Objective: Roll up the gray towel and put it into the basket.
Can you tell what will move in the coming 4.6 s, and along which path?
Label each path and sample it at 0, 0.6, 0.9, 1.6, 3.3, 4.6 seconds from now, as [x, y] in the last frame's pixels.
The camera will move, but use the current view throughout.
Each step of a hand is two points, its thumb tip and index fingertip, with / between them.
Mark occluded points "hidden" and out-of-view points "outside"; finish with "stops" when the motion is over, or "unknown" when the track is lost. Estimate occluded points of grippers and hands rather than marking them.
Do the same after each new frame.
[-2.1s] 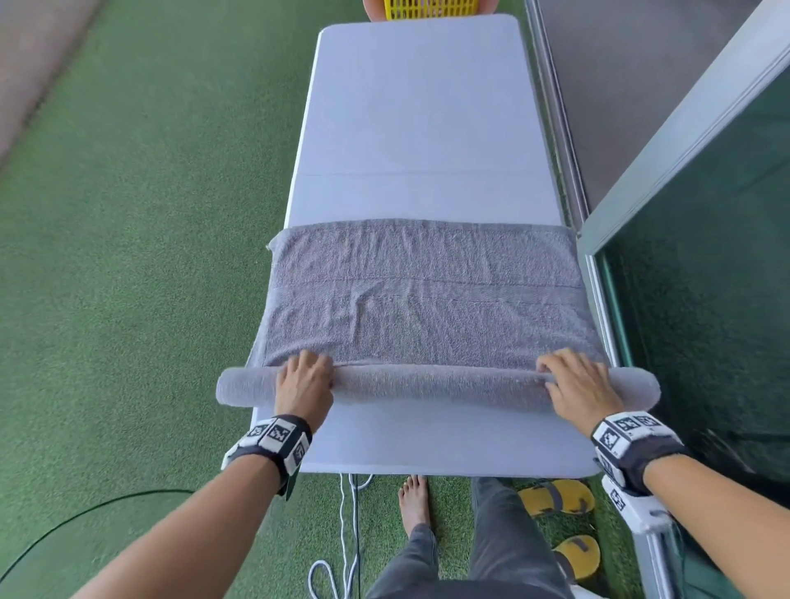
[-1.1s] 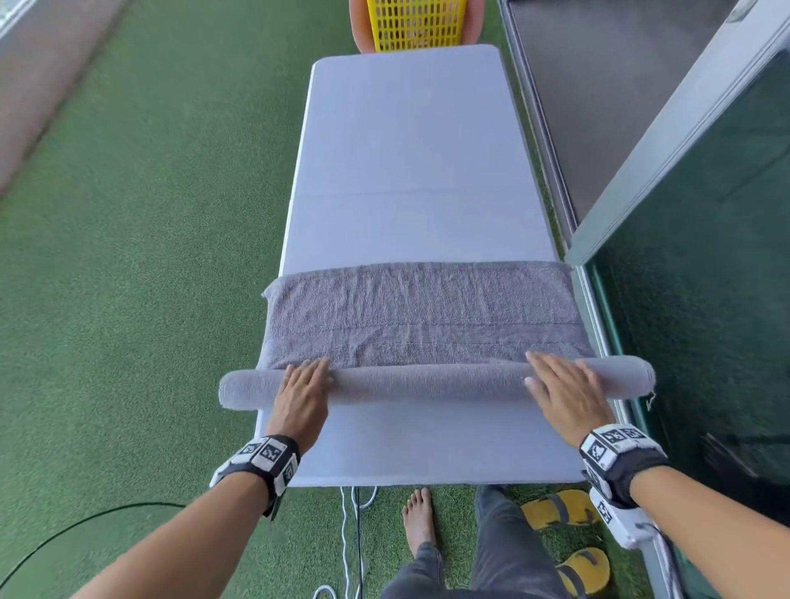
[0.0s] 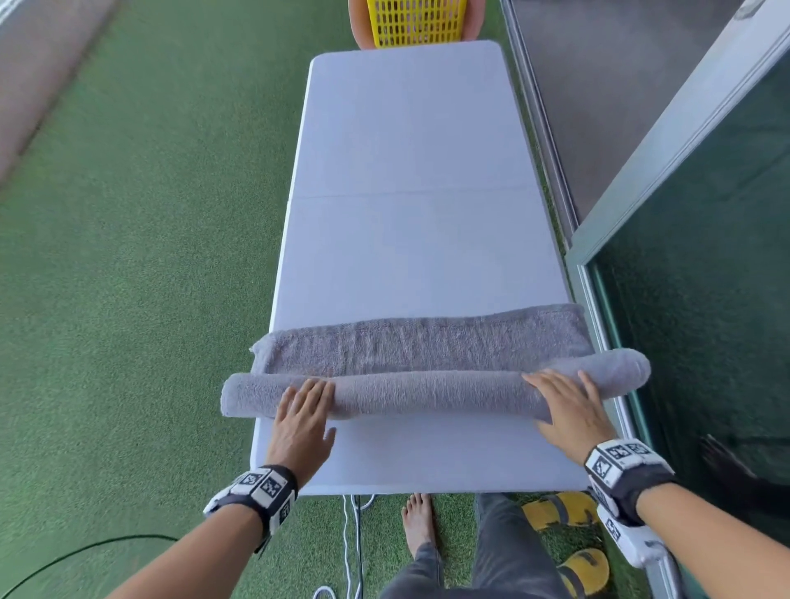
gray towel: [432, 372] [437, 377] [435, 334] [434, 333] [442, 380] [249, 358]
left hand: [337, 443]/[332, 394] [339, 405]/[332, 387] [382, 370]/[354, 323] [306, 369]/[280, 350] [455, 456]/[426, 445] outside
right hand: [530, 421]/[523, 375] [540, 405]/[522, 370] [486, 357]/[495, 313] [546, 345]/[557, 315] [422, 418]/[490, 393] [239, 394]/[291, 345]

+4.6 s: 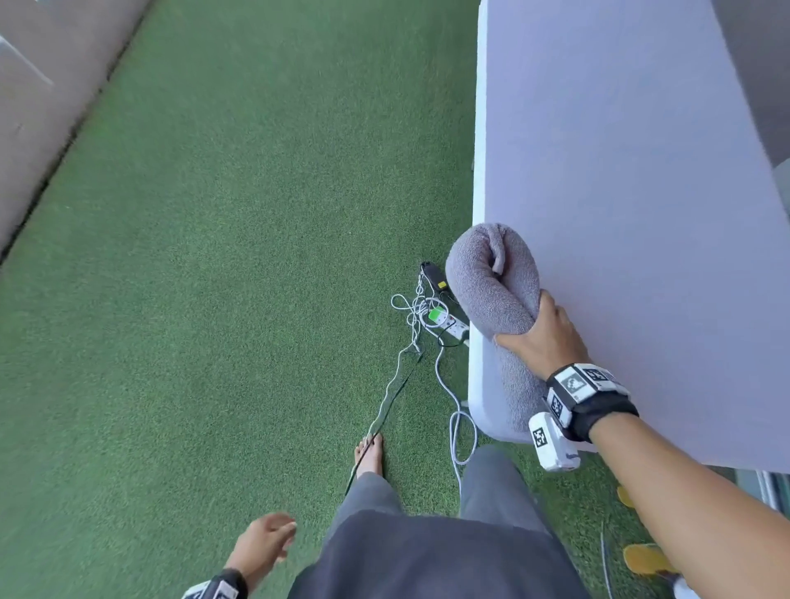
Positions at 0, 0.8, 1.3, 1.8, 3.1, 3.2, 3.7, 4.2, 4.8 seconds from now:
gray towel: [497, 303] [483, 222] [437, 145] hidden hidden hidden hidden hidden outside
right hand: [494, 337]/[541, 294] [476, 251]/[522, 216] [427, 165]/[473, 137] unknown

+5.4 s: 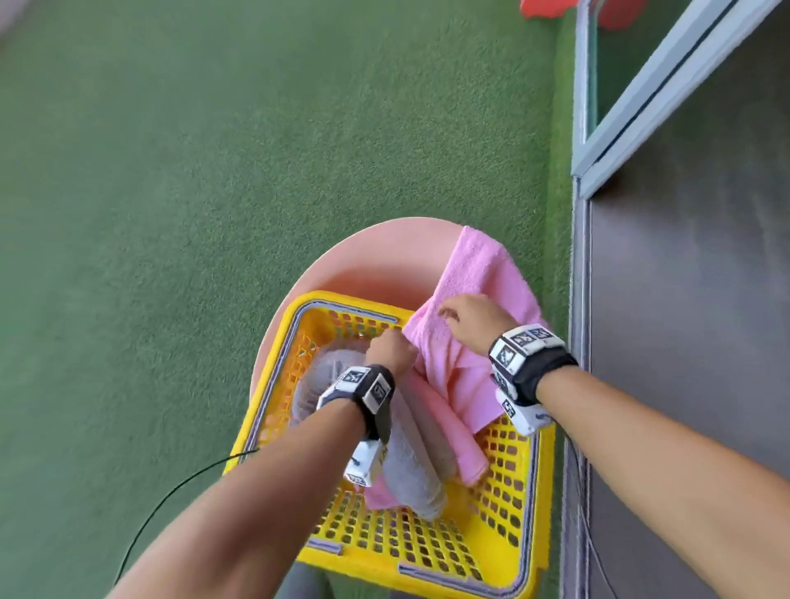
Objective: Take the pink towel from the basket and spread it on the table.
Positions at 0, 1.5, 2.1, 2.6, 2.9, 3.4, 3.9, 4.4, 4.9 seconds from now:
pink towel: [475, 324] outside outside outside hidden hidden outside outside outside

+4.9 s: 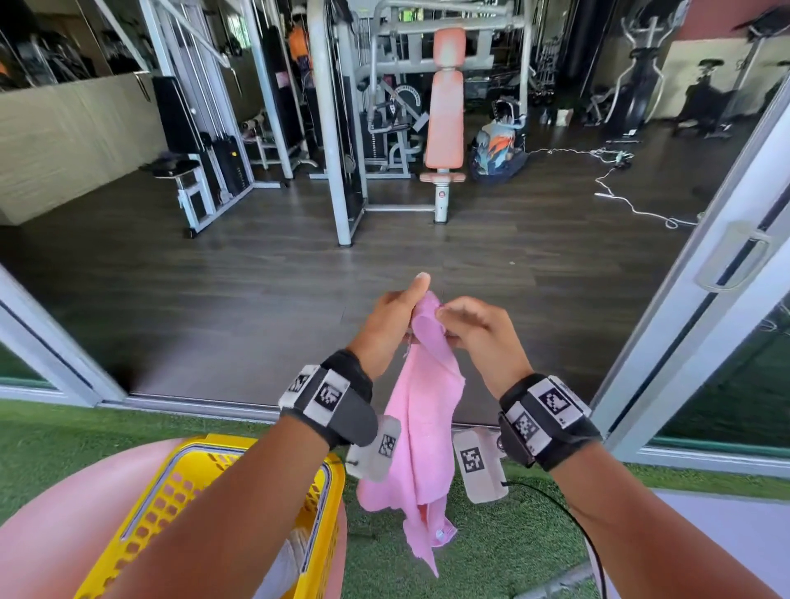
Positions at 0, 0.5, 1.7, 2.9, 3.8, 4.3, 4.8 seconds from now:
pink towel: [420, 426] [427, 448] [417, 448] [420, 439] [416, 425] [419, 436] [441, 416]
left hand: [434, 285]/[439, 315] [417, 336]/[419, 345] [405, 356]/[417, 350] [431, 307]/[444, 313] [426, 289]/[435, 307] [421, 300]/[428, 321] [412, 263]/[436, 271]
right hand: [437, 316]/[435, 324] [455, 315]/[454, 335] [431, 335]/[437, 349] [439, 304]/[437, 323] [410, 274]/[419, 303] [447, 284]/[458, 320] [416, 247]/[441, 274]

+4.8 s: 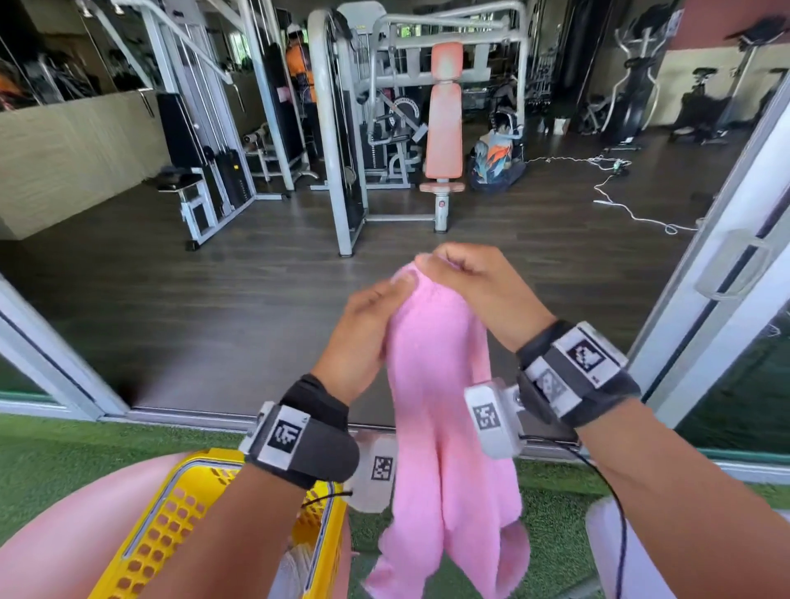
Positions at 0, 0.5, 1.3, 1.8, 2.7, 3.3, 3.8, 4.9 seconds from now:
pink towel: [444, 432] [423, 427] [503, 480] outside outside outside outside outside
left hand: [414, 280]/[437, 287] [391, 258]/[396, 298] [463, 362]/[467, 369] [526, 593]/[531, 590] outside outside outside outside
right hand: [417, 264]/[442, 291] [418, 321]/[452, 348] [508, 404]/[552, 427] outside outside outside outside outside

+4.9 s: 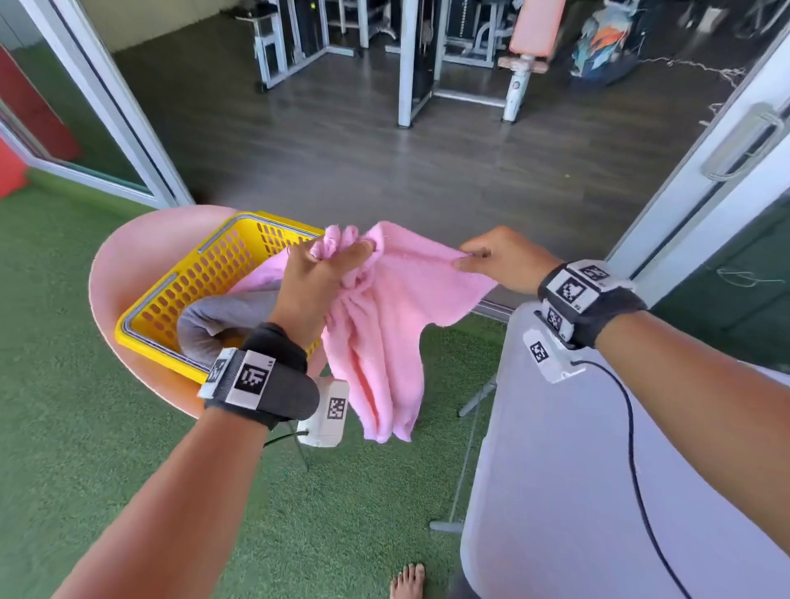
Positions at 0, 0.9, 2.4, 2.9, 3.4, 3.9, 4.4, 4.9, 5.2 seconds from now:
pink towel: [389, 315] [503, 409] [707, 499] outside outside outside outside outside outside
left hand: [369, 247]/[346, 271] [524, 477]/[526, 503] outside/[777, 570] outside outside outside outside outside outside
right hand: [456, 263]/[480, 275] [610, 339]/[591, 345] [789, 505]/[776, 454] outside outside outside outside outside outside

